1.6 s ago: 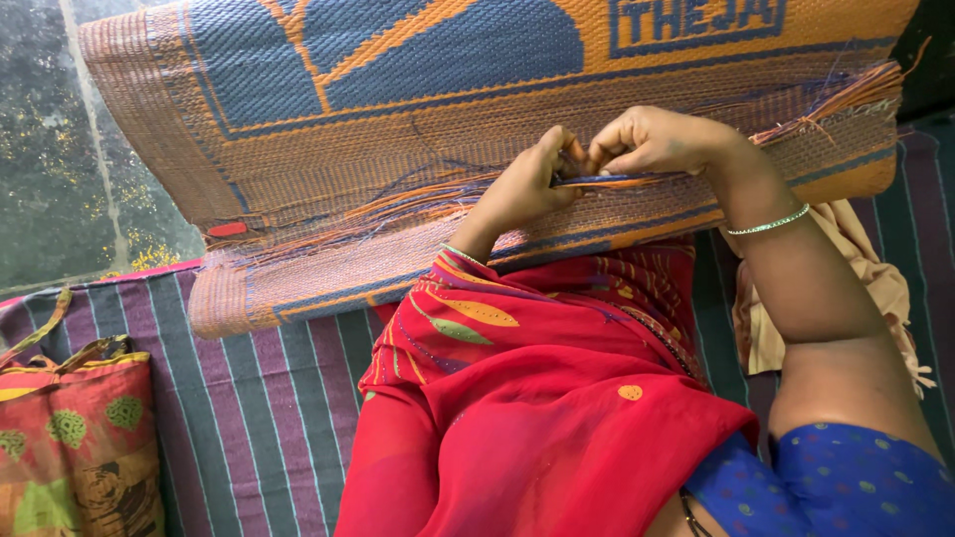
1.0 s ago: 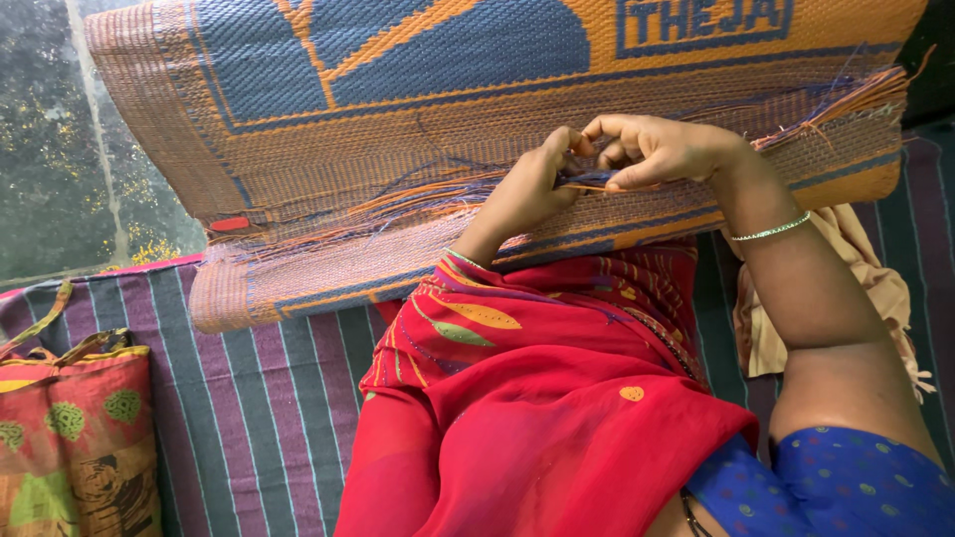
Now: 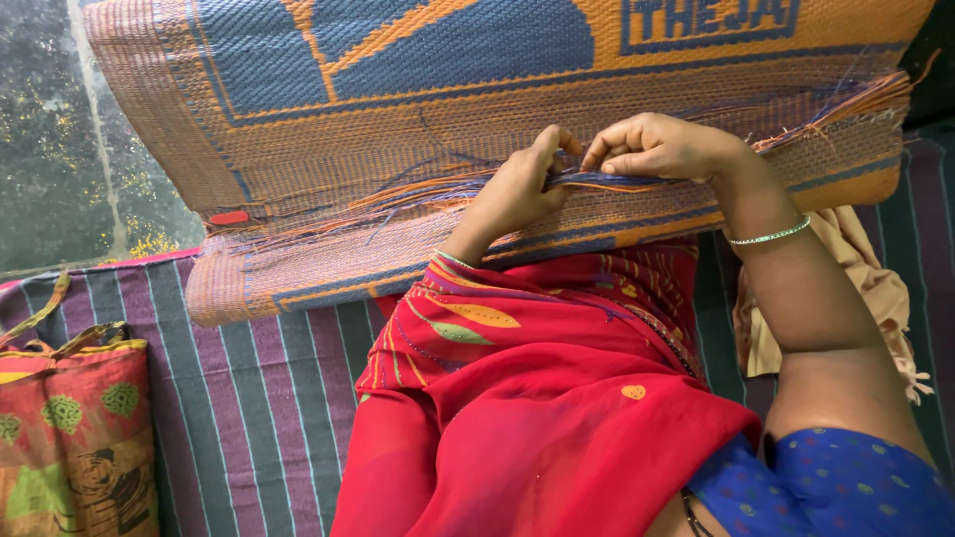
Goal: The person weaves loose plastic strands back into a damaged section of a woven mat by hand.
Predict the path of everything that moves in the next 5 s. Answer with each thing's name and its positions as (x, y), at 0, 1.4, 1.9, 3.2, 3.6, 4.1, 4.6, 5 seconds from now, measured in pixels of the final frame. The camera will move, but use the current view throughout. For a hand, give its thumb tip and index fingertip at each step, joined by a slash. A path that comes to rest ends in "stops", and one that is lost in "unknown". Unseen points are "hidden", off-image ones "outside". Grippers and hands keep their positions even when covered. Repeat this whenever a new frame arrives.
right hand: (606, 172)/(588, 173) (605, 185)/(565, 131) (634, 217)/(622, 204) (625, 178)/(627, 162) (597, 171)/(596, 167) (596, 173)/(593, 165) (591, 185)/(584, 188) (599, 211)/(584, 200)

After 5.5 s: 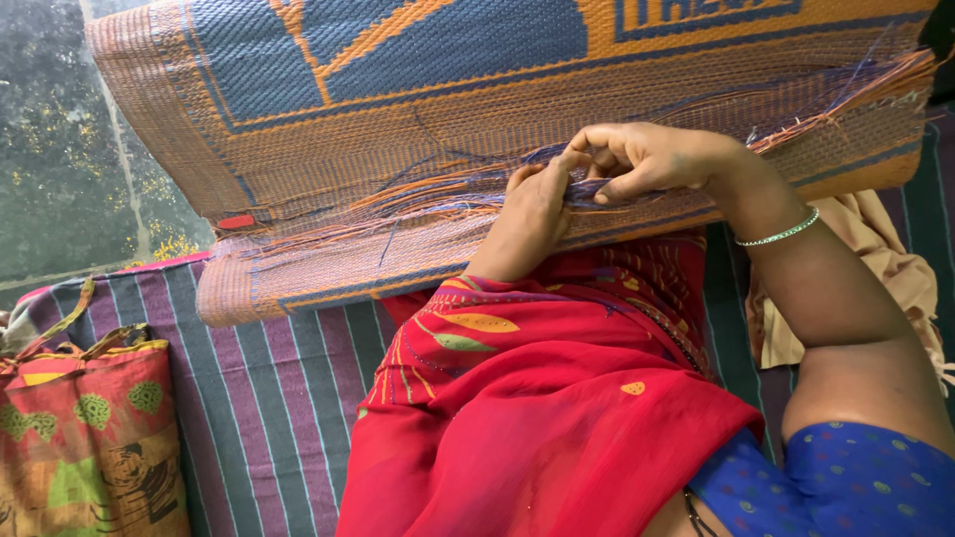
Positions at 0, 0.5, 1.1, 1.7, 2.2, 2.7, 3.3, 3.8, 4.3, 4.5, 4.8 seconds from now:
left hand: (566, 205)/(582, 157) (572, 208)/(585, 160) (571, 208)/(578, 148) (567, 202)/(571, 153) (570, 200)/(575, 157) (569, 197)/(566, 157) (569, 200)/(569, 159) (572, 205)/(570, 162) (575, 207)/(575, 167) (574, 208)/(571, 167) (576, 202)/(566, 170)
right hand: (597, 200)/(563, 166) (597, 189)/(557, 155) (612, 222)/(548, 132) (601, 203)/(547, 139) (596, 204)/(584, 169) (602, 212)/(587, 209) (593, 221)/(593, 212) (593, 215)/(597, 209) (595, 214)/(603, 207) (596, 213)/(604, 210) (596, 213)/(592, 213)

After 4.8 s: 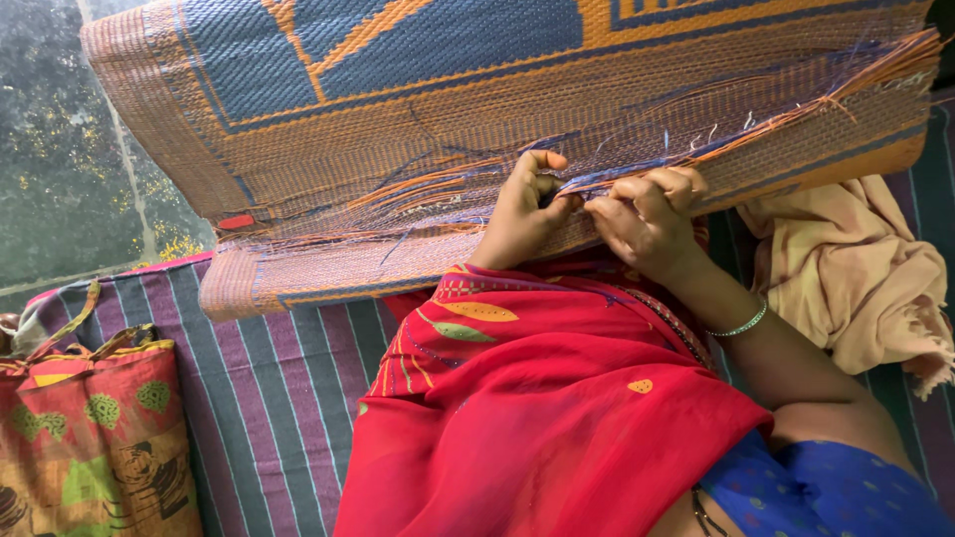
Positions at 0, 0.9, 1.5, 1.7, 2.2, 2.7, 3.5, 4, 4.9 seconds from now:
left hand: (574, 196)/(563, 165) (580, 210)/(573, 169) (576, 210)/(575, 171) (576, 207)/(572, 171) (573, 205)/(568, 171) (578, 207)/(576, 175) (576, 216)/(577, 183) (577, 223)/(573, 184) (587, 225)/(584, 183)
right hand: (594, 206)/(590, 207) (600, 215)/(605, 207) (595, 219)/(597, 208) (584, 225)/(588, 215) (587, 224)/(589, 220) (585, 233)/(590, 218) (595, 214)/(602, 212) (593, 226)/(593, 220) (706, 214)/(719, 202)

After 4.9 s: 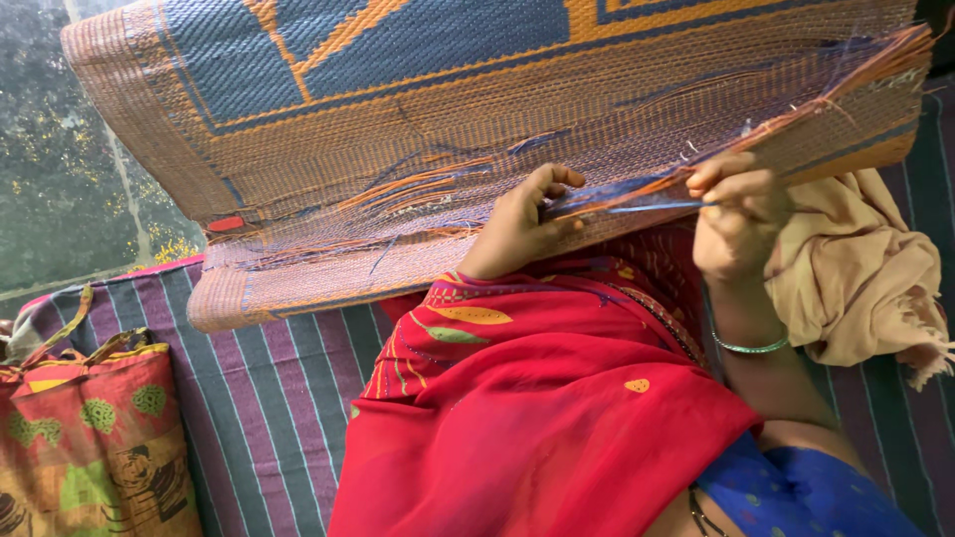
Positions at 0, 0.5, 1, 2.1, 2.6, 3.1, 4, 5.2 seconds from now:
bundle of orange and blue plastic strands: (585, 197) (589, 199) (596, 190) (602, 202) (602, 212) (599, 207) (589, 194) (586, 185)
blue plastic strand: (664, 206) (675, 176) (651, 113) (679, 125) (593, 180) (531, 170) hidden hidden
left hand: (578, 225)/(575, 183) (581, 225)/(573, 195) (591, 204)/(577, 192) (580, 215)/(579, 201) (604, 251)/(596, 203) (584, 229)/(597, 198) (580, 207)/(573, 199) (569, 195)/(553, 203)
right hand: (696, 213)/(709, 201) (726, 153)/(737, 148) (668, 84)/(670, 80) (700, 108)/(695, 106) (580, 155)/(579, 153) (549, 174)/(546, 170) (615, 145)/(605, 118) (601, 213)/(585, 207)

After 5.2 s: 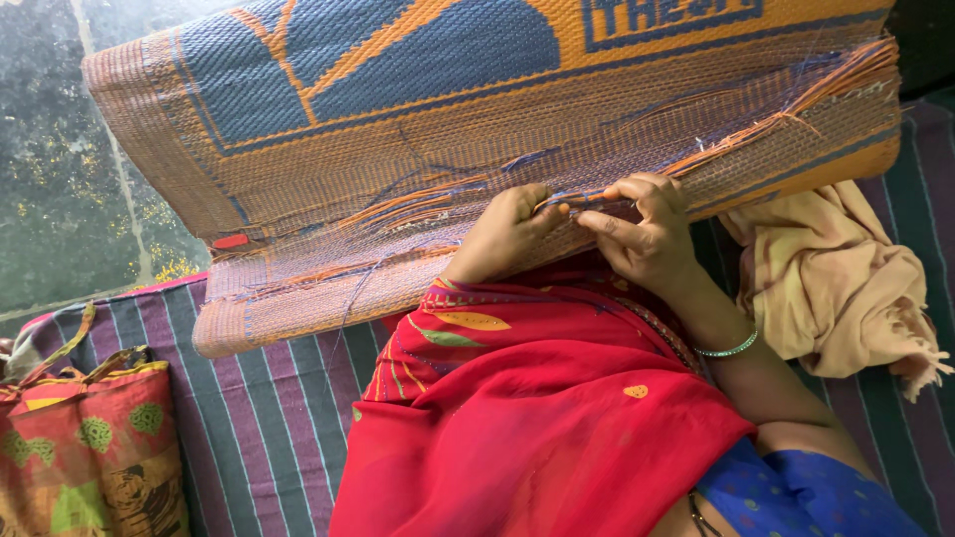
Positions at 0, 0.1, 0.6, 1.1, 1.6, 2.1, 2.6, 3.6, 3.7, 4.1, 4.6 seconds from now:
bundle of orange and blue plastic strands: (582, 198) (582, 199) (580, 200) (577, 202) (575, 202) (576, 206) (570, 205) (561, 208) (559, 210) (555, 215) (543, 224)
left hand: (565, 208)/(550, 216) (565, 208)/(547, 218) (563, 210)/(545, 218) (552, 222)/(545, 220) (550, 217)/(538, 221) (544, 223)/(539, 225) (544, 224)/(546, 225) (544, 222)/(543, 217) (546, 223)/(545, 218) (548, 226)/(547, 220) (547, 239)/(541, 215)
right hand: (597, 225)/(581, 219) (597, 226)/(581, 219) (591, 230)/(580, 222) (584, 233)/(573, 218) (570, 233)/(581, 217) (574, 226)/(585, 217) (569, 232)/(554, 227) (560, 232)/(557, 226) (558, 229)/(563, 222) (565, 219)/(569, 206) (539, 215)/(542, 208)

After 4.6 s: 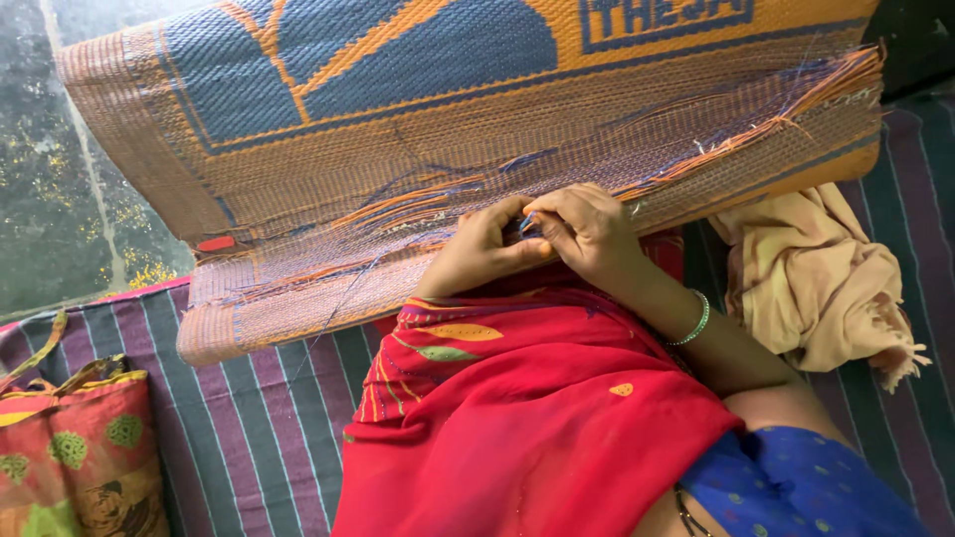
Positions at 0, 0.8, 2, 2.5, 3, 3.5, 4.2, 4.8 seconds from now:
bundle of orange and blue plastic strands: (537, 224) (537, 213) (495, 222) (484, 224) stops
blue plastic strand: hidden (555, 135) (478, 160) (442, 173) (435, 175) (434, 184) hidden hidden
left hand: (540, 240)/(533, 215) (512, 236)/(513, 214) (474, 268)/(454, 231) (463, 261)/(447, 225) (475, 244)/(455, 219) (453, 252)/(438, 233) (451, 246)/(444, 235) (452, 242)/(443, 230)
right hand: (534, 215)/(537, 208) (550, 152)/(548, 157) (492, 184)/(501, 183) (480, 190)/(488, 187) (474, 186)/(481, 183) (472, 189)/(477, 189) (486, 221)/(471, 218) (483, 221)/(472, 225)

